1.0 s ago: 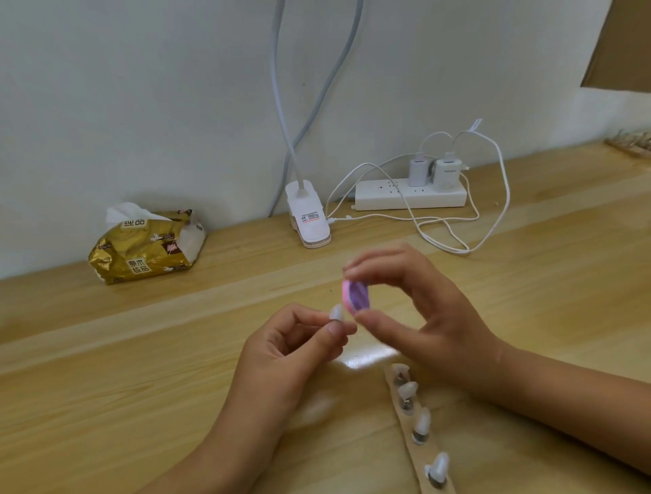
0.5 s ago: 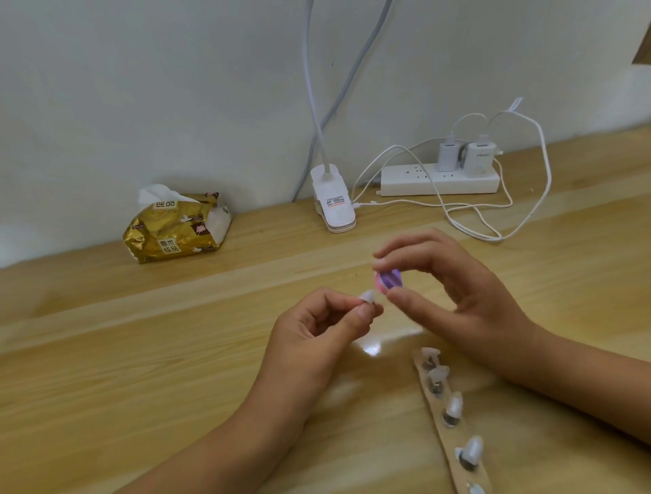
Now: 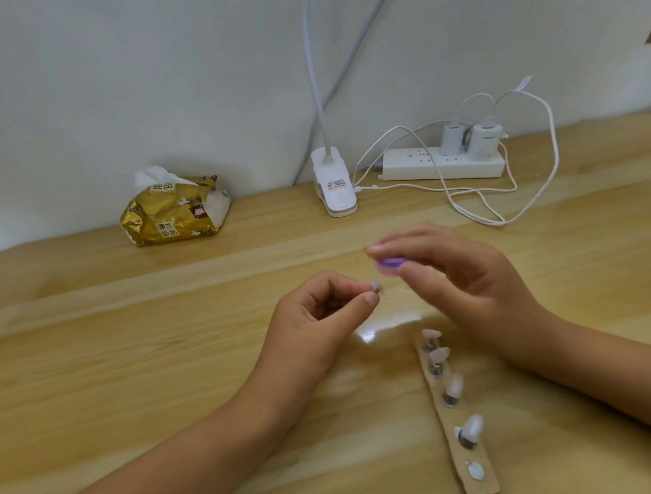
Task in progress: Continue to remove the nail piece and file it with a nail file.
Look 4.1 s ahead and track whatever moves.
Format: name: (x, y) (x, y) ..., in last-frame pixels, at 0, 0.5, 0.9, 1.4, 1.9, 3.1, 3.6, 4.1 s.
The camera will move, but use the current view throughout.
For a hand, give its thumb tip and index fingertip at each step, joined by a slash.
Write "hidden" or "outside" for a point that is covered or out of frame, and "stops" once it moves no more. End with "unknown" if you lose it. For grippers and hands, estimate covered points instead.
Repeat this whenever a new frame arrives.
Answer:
round purple and pink nail file: (392, 265) (377, 284) (387, 263) (384, 268) (399, 239) hidden hidden hidden
large white nail piece on metal stand: (375, 288) (372, 295) (384, 288) outside (488, 471) stops
left hand: (377, 297)/(377, 299) (378, 298)/(376, 300) (383, 293)/(383, 291) (518, 480)/(478, 463) (427, 373)/(423, 373) unknown
right hand: (388, 269)/(370, 254) (378, 283)/(360, 271) (389, 269)/(372, 254) (388, 272)/(373, 258) (403, 239)/(387, 232) unknown

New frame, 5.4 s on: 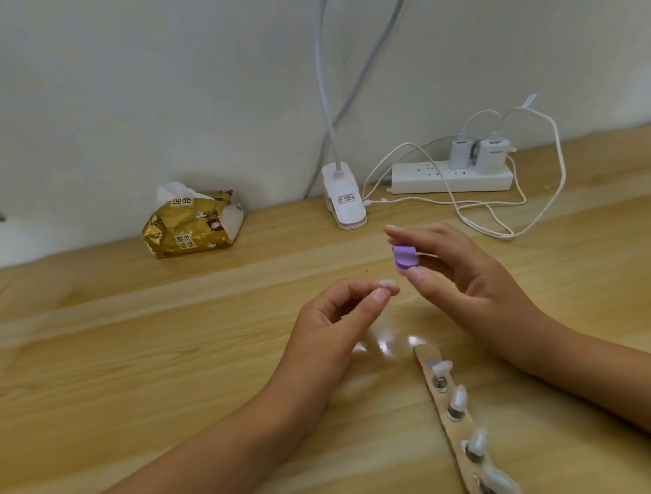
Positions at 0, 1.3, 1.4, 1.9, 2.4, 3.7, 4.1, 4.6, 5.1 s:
round purple and pink nail file: (405, 258) (409, 254) (410, 255) (402, 273) (397, 295) (394, 282) (391, 287) (390, 288) (386, 293)
small white nail piece on metal stand: (388, 284) (376, 276) (377, 284) (385, 291) hidden (396, 311) (397, 311) (395, 309) hidden
left hand: (392, 291)/(398, 290) (384, 292)/(387, 279) (383, 289)/(389, 281) (390, 298)/(391, 291) (398, 306)/(398, 308) (395, 301)/(395, 307) (397, 304)/(394, 307) (390, 304)/(388, 306) (399, 311)/(391, 313)
right hand: (401, 268)/(389, 229) (407, 276)/(416, 252) (406, 275)/(418, 249) (402, 286)/(390, 253) (395, 304)/(385, 275) (402, 290)/(379, 279) (398, 296)/(375, 286) stops

